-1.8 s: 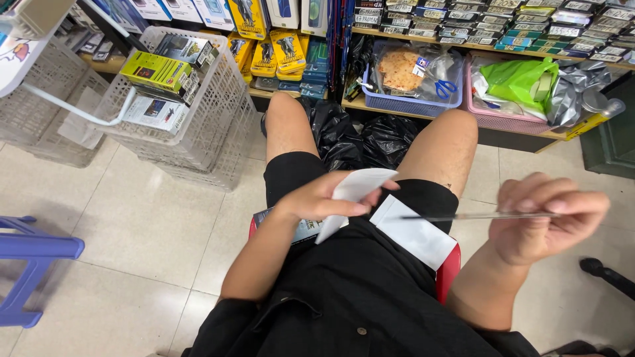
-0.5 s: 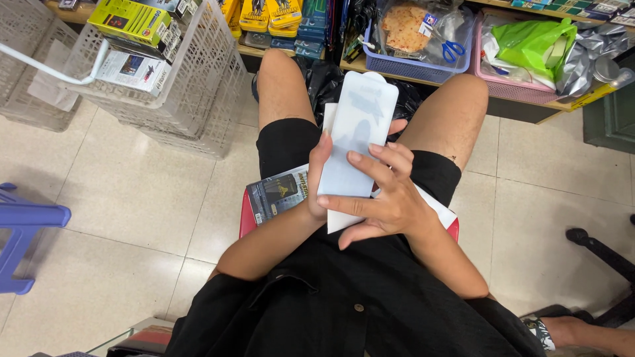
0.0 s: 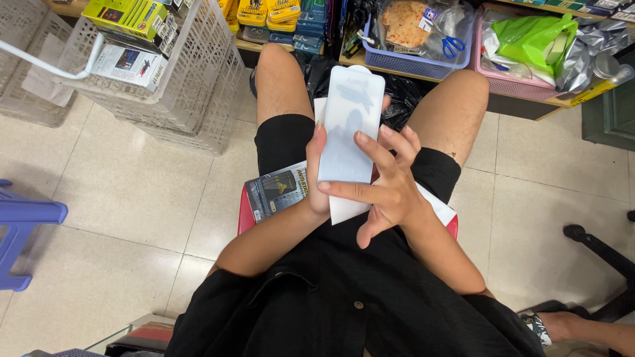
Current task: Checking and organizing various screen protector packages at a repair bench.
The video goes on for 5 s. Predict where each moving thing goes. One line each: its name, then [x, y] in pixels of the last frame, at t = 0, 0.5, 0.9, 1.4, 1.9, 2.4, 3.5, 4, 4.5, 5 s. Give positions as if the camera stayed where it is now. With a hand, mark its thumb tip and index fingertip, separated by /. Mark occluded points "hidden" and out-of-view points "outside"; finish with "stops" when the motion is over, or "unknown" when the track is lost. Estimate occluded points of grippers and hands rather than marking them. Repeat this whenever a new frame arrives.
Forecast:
printed screen protector box: [282, 189] [282, 189] [282, 189] [282, 189] [282, 189] [282, 189] [282, 189] [317, 186] [322, 175] [321, 180]
white paper sleeve: [342, 206] [356, 208] [392, 183] [369, 175] [369, 162] [363, 154] [374, 157] [407, 174] [388, 197] [394, 213]
glass screen protector with white backing: [351, 129] [374, 141] [413, 191] [507, 162] [485, 166] [454, 157] hidden hidden hidden hidden
left hand: [311, 123]/[371, 96] [342, 130]/[389, 155] [399, 192]/[425, 164] [382, 171]/[388, 162] [377, 168]/[377, 152] [375, 162]/[375, 142] [377, 164]/[380, 154] [325, 220]/[332, 168] [339, 203]/[329, 144] [340, 202]/[327, 166]
right hand: [362, 253]/[326, 185] [414, 193]/[359, 130] [464, 160]/[437, 118] [550, 150]/[577, 147] [535, 172]/[569, 165] [492, 158]/[532, 153] [376, 171]/[382, 134] [433, 176]/[442, 170] [415, 206]/[432, 195] [422, 226]/[437, 217]

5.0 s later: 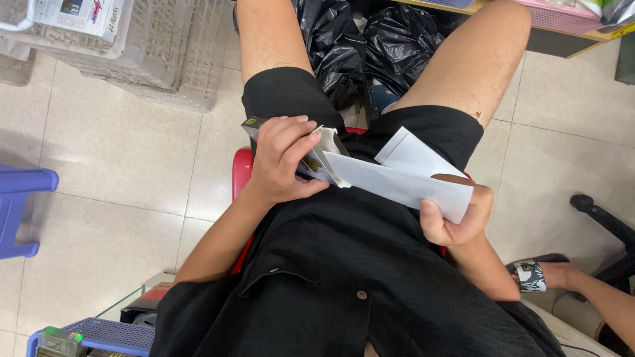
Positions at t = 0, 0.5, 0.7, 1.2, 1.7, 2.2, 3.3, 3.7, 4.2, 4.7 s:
printed screen protector box: [310, 157] [328, 165] [328, 159] [325, 161] [263, 186] stops
white paper sleeve: [417, 159] [417, 159] [427, 167] [464, 176] [400, 188] [432, 187] [417, 201] [402, 175] [421, 168] [387, 158]
left hand: [335, 172]/[317, 135] [336, 182]/[342, 138] [336, 182]/[348, 120] [339, 168]/[341, 125] outside [373, 295]/[397, 344] [408, 202]/[439, 147] [391, 195]/[421, 140] [396, 187]/[421, 134] [379, 178]/[404, 127]
right hand: [428, 199]/[445, 188] [433, 181]/[441, 148] [427, 188]/[458, 148] [497, 163]/[511, 150] [462, 142]/[493, 119] [470, 147]/[510, 130] [463, 159]/[450, 144] [416, 138]/[431, 142] [429, 145]/[439, 137] [501, 158]/[521, 153]

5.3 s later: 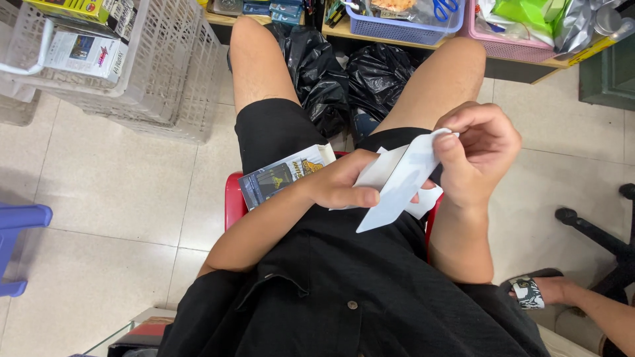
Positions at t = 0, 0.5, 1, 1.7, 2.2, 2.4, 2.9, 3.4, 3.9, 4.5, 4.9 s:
white paper sleeve: [377, 174] [313, 83] [316, 87] [339, 115] [379, 133] [380, 147] [367, 143] [360, 153] [366, 150] [371, 160] [371, 158]
glass screen protector with white backing: [404, 180] [347, 108] [353, 114] [365, 134] [400, 163] [408, 155] [511, 153] [448, 138] [426, 135] hidden hidden
left hand: [374, 200]/[414, 187] [312, 98]/[376, 88] [318, 100]/[379, 83] [340, 114]/[379, 140] [381, 149]/[398, 170] [384, 159]/[399, 145] [357, 143]/[366, 129] [373, 156]/[375, 139] [373, 153]/[373, 138] [372, 164]/[375, 149] [332, 172]/[334, 132]
right hand: [444, 133]/[453, 129] [321, 226]/[310, 179] [337, 229]/[321, 173] [403, 161]/[356, 109] [426, 132]/[429, 103] [423, 141]/[431, 128] [590, 159]/[605, 150] [499, 122]/[529, 119] [446, 126]/[492, 121] [381, 184]/[394, 147] [386, 163]/[396, 155]

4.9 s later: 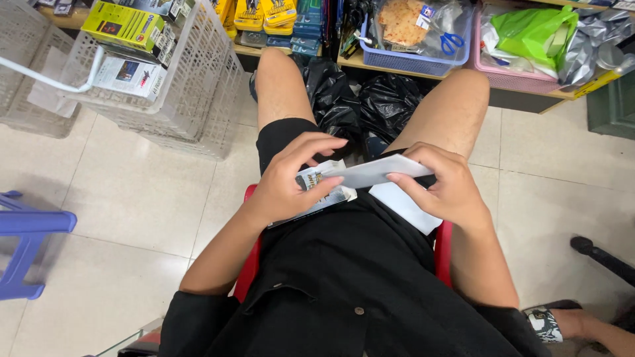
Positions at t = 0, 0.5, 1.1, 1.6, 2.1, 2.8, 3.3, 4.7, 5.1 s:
printed screen protector box: [316, 194] [322, 193] [322, 187] [326, 196] [324, 212] [315, 197] [331, 184] [282, 202] [282, 202]
white paper sleeve: [377, 172] [404, 173] [394, 218] [368, 194] [338, 234] [330, 200] hidden hidden hidden
white paper sleeve: [405, 206] [405, 206] [405, 206] [405, 206] [402, 189] [402, 190] [400, 191] [343, 238] [365, 227]
left hand: [340, 183]/[342, 146] [336, 220]/[338, 170] [337, 212]/[330, 181] [343, 222]/[344, 171] [329, 246]/[313, 195] [331, 223]/[323, 182] [337, 215]/[332, 159] [377, 226]/[389, 207] [380, 216]/[387, 202]
right hand: [391, 176]/[400, 169] [431, 171]/[436, 168] [415, 224]/[440, 220] [415, 211]/[424, 183] [425, 227]/[448, 194] [428, 219]/[443, 198] [431, 218]/[443, 204] [409, 196]/[412, 175] [408, 197]/[413, 175]

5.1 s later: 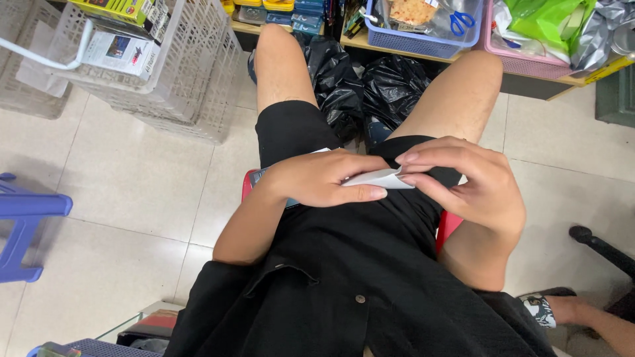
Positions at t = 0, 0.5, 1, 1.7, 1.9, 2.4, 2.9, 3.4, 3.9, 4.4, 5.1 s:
white paper sleeve: [379, 178] [375, 123] [369, 153] [323, 93] [321, 91] [320, 93] [355, 112] [392, 138] [379, 144] [365, 137] [371, 140]
glass screen protector with white backing: hidden [445, 156] [402, 159] [363, 99] [361, 100] [363, 100] [389, 123] [424, 146] [531, 149] [473, 139] [421, 130]
left hand: [381, 195]/[388, 181] [379, 137]/[396, 129] [371, 185]/[422, 156] [327, 107]/[388, 110] [323, 108]/[381, 99] [325, 107]/[364, 98] [354, 117]/[402, 135] [389, 148]/[407, 139] [372, 145]/[376, 128] [371, 145]/[370, 128] [370, 146]/[371, 133]
right hand: [410, 176]/[416, 152] [538, 137]/[616, 142] [452, 120]/[509, 101] [370, 212]/[344, 165] [346, 219]/[322, 164] [360, 211]/[324, 151] [428, 148]/[388, 83] [443, 127]/[454, 117] [606, 159]/[622, 138] [546, 149]/[559, 140] [453, 146]/[484, 121]

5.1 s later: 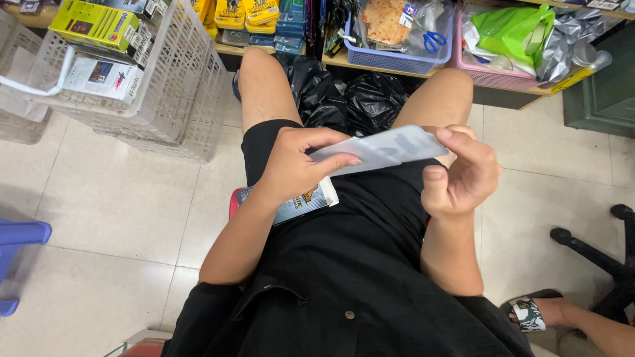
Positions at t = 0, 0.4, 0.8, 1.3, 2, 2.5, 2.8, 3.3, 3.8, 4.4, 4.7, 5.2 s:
printed screen protector box: [298, 204] [298, 204] [298, 204] [313, 191] [312, 197] [317, 196] [322, 200] [323, 195] [326, 188] stops
white paper sleeve: [355, 155] [345, 151] [395, 146] [386, 184] [379, 236] [375, 222] hidden hidden hidden hidden hidden hidden
left hand: [355, 161]/[356, 147] [355, 157]/[354, 139] [340, 174]/[340, 133] [320, 217]/[329, 168] [332, 228]/[309, 184] [342, 230]/[333, 184] [341, 230]/[330, 181] [344, 224]/[327, 170] [345, 213]/[328, 166] [347, 216]/[333, 168] [348, 218]/[335, 174] [347, 218]/[341, 177]
right hand: [433, 159]/[460, 135] [368, 173]/[376, 142] [401, 158]/[412, 143] [399, 186]/[416, 174] [388, 236]/[402, 245] [385, 229]/[415, 208] [364, 264]/[387, 207] [343, 242]/[342, 224] [344, 224]/[340, 207] [352, 208]/[357, 197] stops

